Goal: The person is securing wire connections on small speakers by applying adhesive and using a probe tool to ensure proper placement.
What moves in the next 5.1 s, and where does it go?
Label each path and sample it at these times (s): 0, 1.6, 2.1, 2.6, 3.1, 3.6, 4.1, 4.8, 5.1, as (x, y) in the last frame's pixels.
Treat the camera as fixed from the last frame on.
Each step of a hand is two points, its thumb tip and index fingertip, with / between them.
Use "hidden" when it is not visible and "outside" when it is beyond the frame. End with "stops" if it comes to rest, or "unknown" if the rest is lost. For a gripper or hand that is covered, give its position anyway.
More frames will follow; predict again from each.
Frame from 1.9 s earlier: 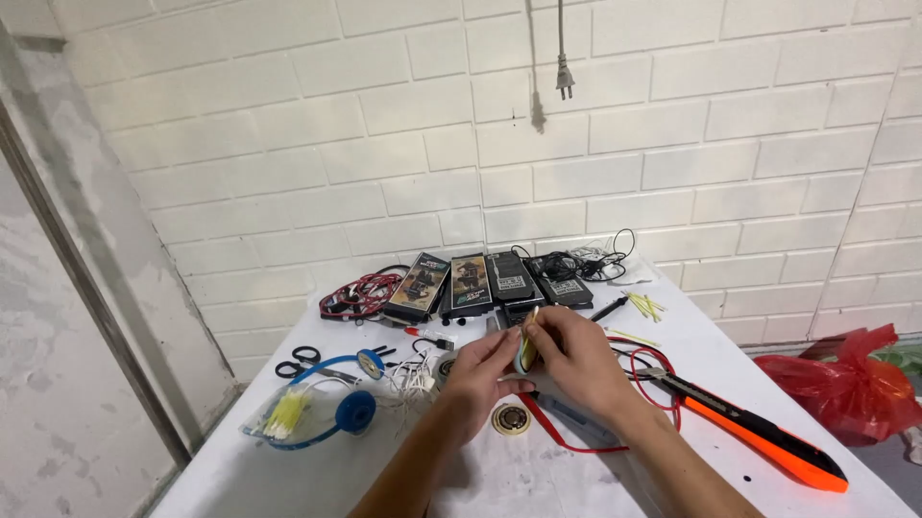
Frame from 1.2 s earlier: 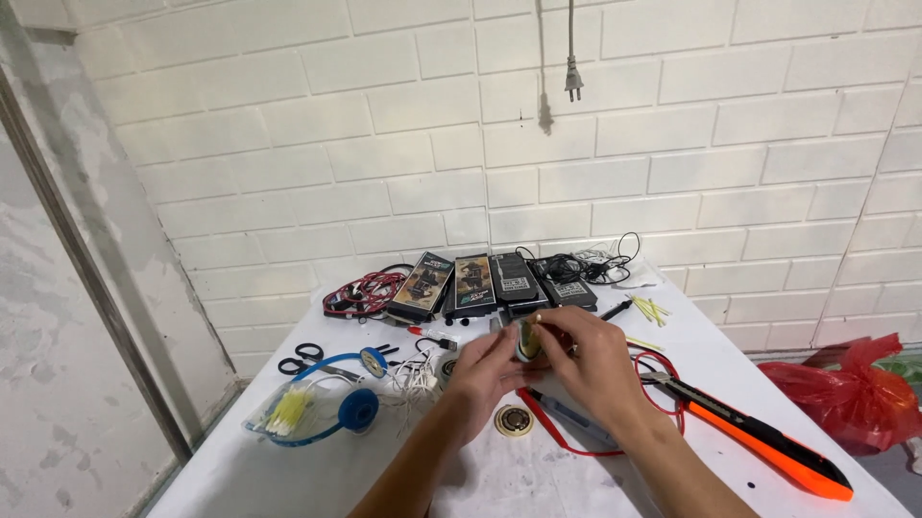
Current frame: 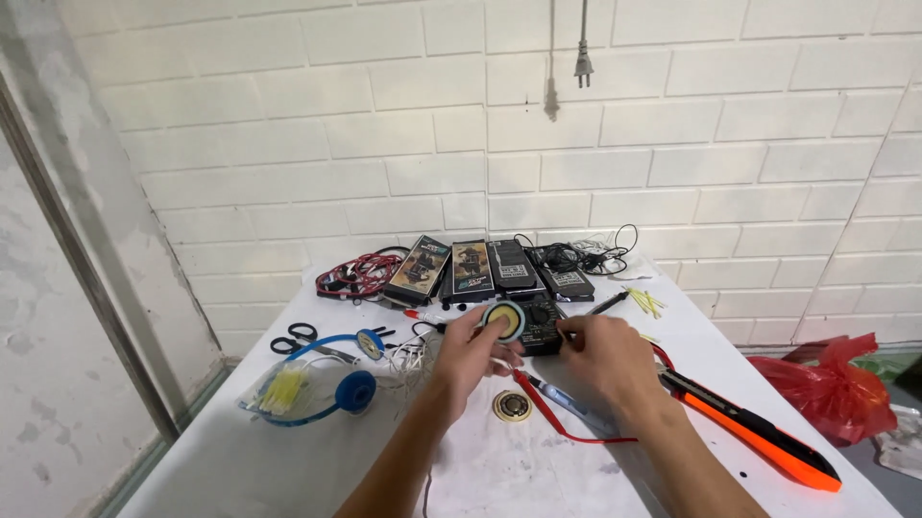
light blue round speaker housing with yellow ring: (503, 321) (503, 350) stops
small gold-rimmed speaker: (511, 406) (511, 406) (511, 406) (525, 384) (516, 400) (517, 409) (515, 416) (522, 413) (522, 410)
yellow cotton swab: (563, 334) (576, 360) (576, 361) (576, 362) (576, 363) (556, 409) (556, 418) (555, 421) (558, 414)
left hand: (503, 319)/(515, 319) (503, 312)/(498, 300) (543, 451)/(505, 397) (529, 424)/(533, 390) (515, 440)/(531, 410) (524, 457)/(525, 416) (520, 460)/(521, 434) (530, 460)/(505, 426) (525, 461)/(522, 417)
right hand: (563, 348)/(555, 339) outside/(843, 482) (574, 420)/(602, 417) (584, 393)/(608, 394) (574, 366)/(546, 340) (550, 414)/(551, 405) (548, 419)/(547, 420) (545, 423)/(547, 423) (549, 418)/(559, 424)

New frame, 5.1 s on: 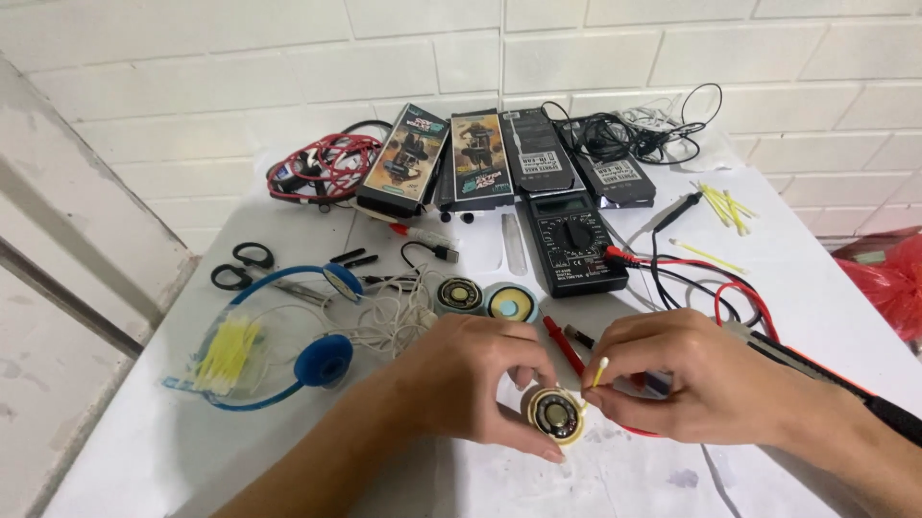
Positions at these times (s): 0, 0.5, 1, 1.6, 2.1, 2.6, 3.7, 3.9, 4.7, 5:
small gold-rimmed speaker: (556, 414) (563, 401) (568, 395) (568, 397) (579, 402) (585, 415) (585, 418) (587, 420) (580, 416) (572, 419)
yellow cotton swab: (595, 381) (596, 373) (594, 370) (598, 378) (602, 379) (590, 374) (589, 371) (588, 362) (581, 381) (571, 393)
left hand: (554, 462)/(548, 392) (562, 448)/(563, 394) (558, 443)/(568, 395) (554, 438)/(568, 400) (553, 441)/(579, 395) (553, 445)/(572, 394) (549, 450)/(514, 395) (550, 447)/(562, 377) (558, 453)/(506, 396) (553, 451)/(558, 400)
right hand: (586, 399)/(600, 406) (591, 384)/(584, 381) (588, 379)/(588, 384) (587, 392)/(585, 391) (596, 396)/(591, 392) (585, 391)/(579, 390) (584, 397)/(557, 369) (589, 382)/(575, 369) (573, 395)/(570, 387) (564, 407)/(560, 402)

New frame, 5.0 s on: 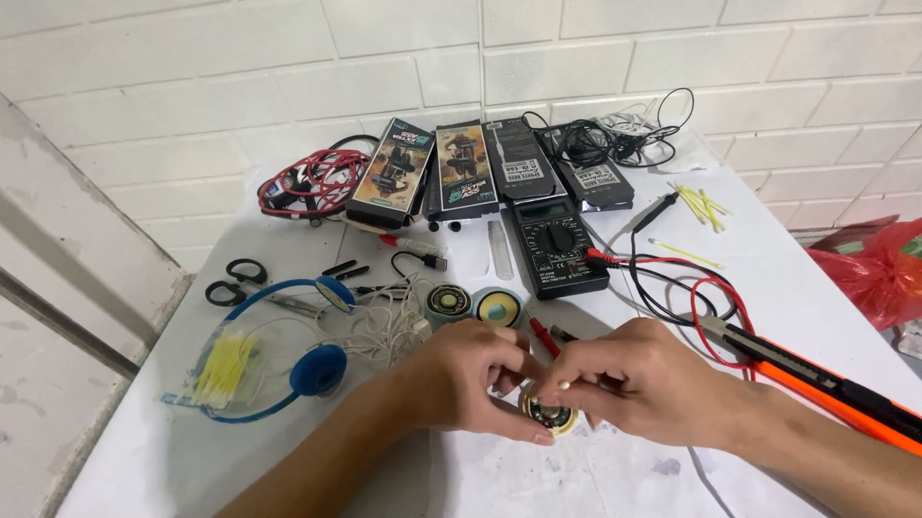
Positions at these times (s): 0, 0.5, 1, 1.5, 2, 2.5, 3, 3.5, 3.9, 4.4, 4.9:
yellow cotton swab: (556, 390) (562, 377) (562, 396) (563, 396) (572, 390) (587, 398) (570, 404) (566, 397) stops
left hand: (541, 446)/(545, 398) (545, 444)/(490, 392) (545, 443)/(534, 404) (544, 444)/(518, 407) (547, 446)/(489, 389) (545, 443)/(538, 404) (543, 444)/(495, 396) (544, 446)/(488, 392) stops
right hand: (549, 403)/(545, 398) (557, 386)/(552, 382) (551, 404)/(550, 402) (544, 409)/(547, 409) (561, 388)/(564, 395) (576, 402)/(577, 409) (559, 418)/(556, 419) (556, 406)/(555, 405) (556, 408)/(559, 416) (557, 406)/(563, 412) (558, 406)/(560, 408)

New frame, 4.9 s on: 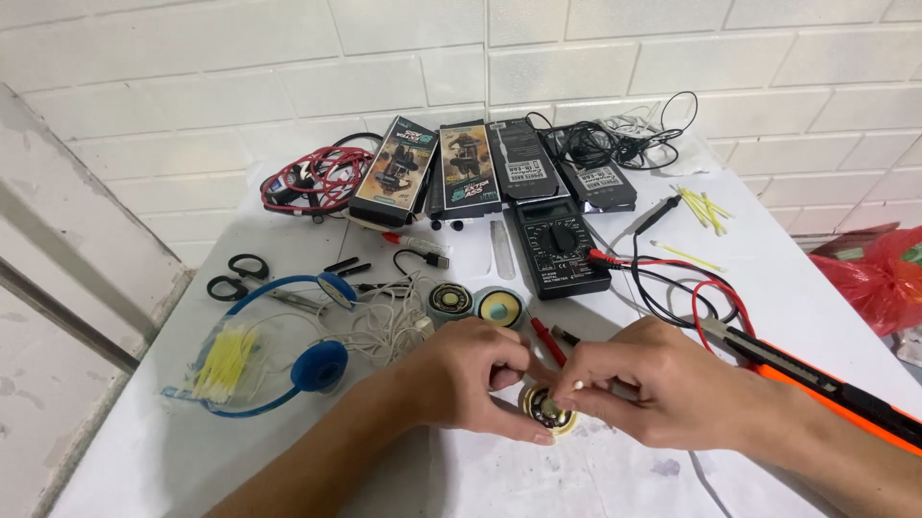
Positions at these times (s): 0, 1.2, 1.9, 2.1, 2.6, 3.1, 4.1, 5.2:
left hand: (543, 444)/(487, 388) (546, 444)/(494, 393) (546, 444)/(517, 406) (544, 444)/(484, 384) (545, 443)/(488, 389) (547, 443)/(489, 390) (546, 446)/(511, 404) (544, 445)/(500, 408)
right hand: (560, 405)/(561, 408) (565, 386)/(563, 386) (548, 414)/(545, 410) (556, 390)/(555, 389) (557, 408)/(568, 417) (542, 394)/(541, 391) (569, 401)/(581, 407) (550, 426)/(547, 423)

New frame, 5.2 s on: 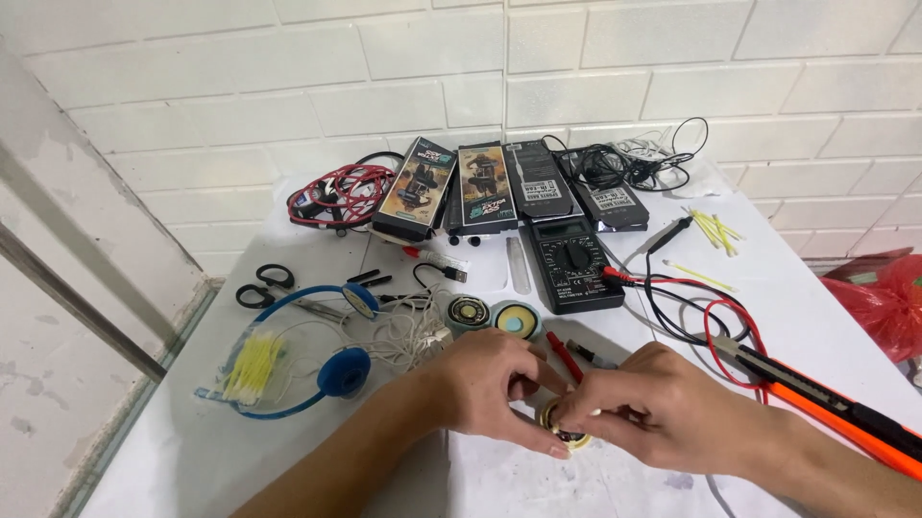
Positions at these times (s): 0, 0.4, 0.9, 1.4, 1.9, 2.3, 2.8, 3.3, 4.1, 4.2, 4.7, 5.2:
yellow cotton swab: (585, 416) (592, 407) (578, 397) (581, 405) (589, 407) (587, 409) (589, 403) (589, 395) (587, 409) (589, 409) (588, 393) (588, 391)
left hand: (561, 454)/(517, 417) (559, 455)/(502, 400) (557, 455)/(504, 401) (560, 455)/(501, 402) (558, 454)/(505, 398) (557, 455)/(503, 399) (557, 456)/(502, 398) (559, 455)/(506, 399) (560, 456)/(504, 402) (559, 457)/(505, 403) (558, 458)/(502, 395) (558, 456)/(501, 393)
right hand: (567, 433)/(564, 430) (584, 413)/(588, 422) (569, 406)/(564, 403) (566, 415)/(564, 412) (576, 409)/(573, 408) (574, 416)/(574, 418) (575, 409)/(576, 408) (579, 398)/(576, 401) (573, 417)/(572, 420) (577, 416)/(576, 418) (578, 401)/(575, 403) (576, 401)/(572, 399)

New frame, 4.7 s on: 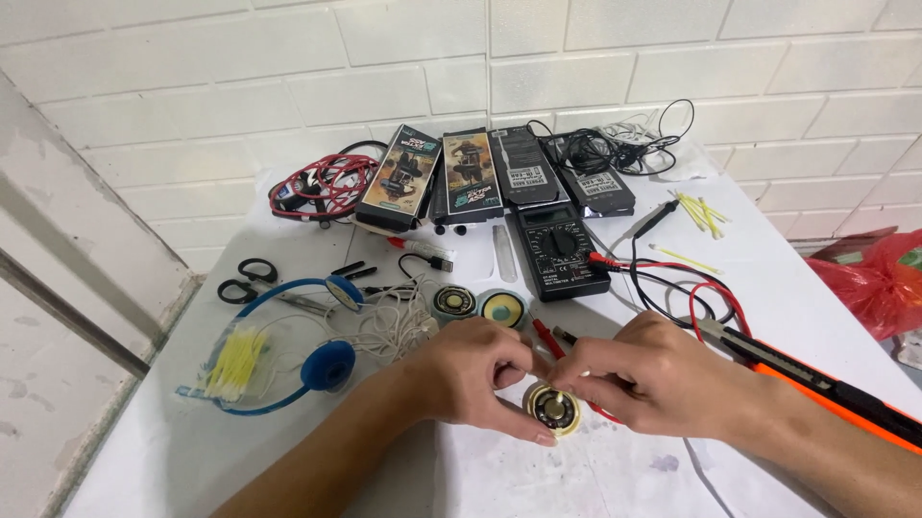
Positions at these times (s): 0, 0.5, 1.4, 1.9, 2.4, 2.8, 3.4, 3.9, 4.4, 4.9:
yellow cotton swab: (572, 380) (572, 378) (574, 397) (566, 388) (563, 402) (565, 408) (572, 397) (603, 349) (581, 372) (589, 365)
left hand: (544, 445)/(487, 384) (544, 443)/(486, 382) (544, 445)/(490, 392) (544, 443)/(488, 388) (548, 441)/(552, 405) (546, 442)/(562, 402) (542, 446)/(490, 393) (543, 441)/(561, 394) (545, 440)/(543, 376) (543, 438)/(553, 379)
right hand: (563, 388)/(560, 390) (561, 388)/(556, 386) (563, 407)/(560, 410) (549, 395)/(547, 391) (546, 405)/(540, 407) (551, 418)/(550, 420) (561, 398)/(556, 394) (594, 359)/(587, 356) (575, 386)/(575, 386) (578, 391)/(573, 388)

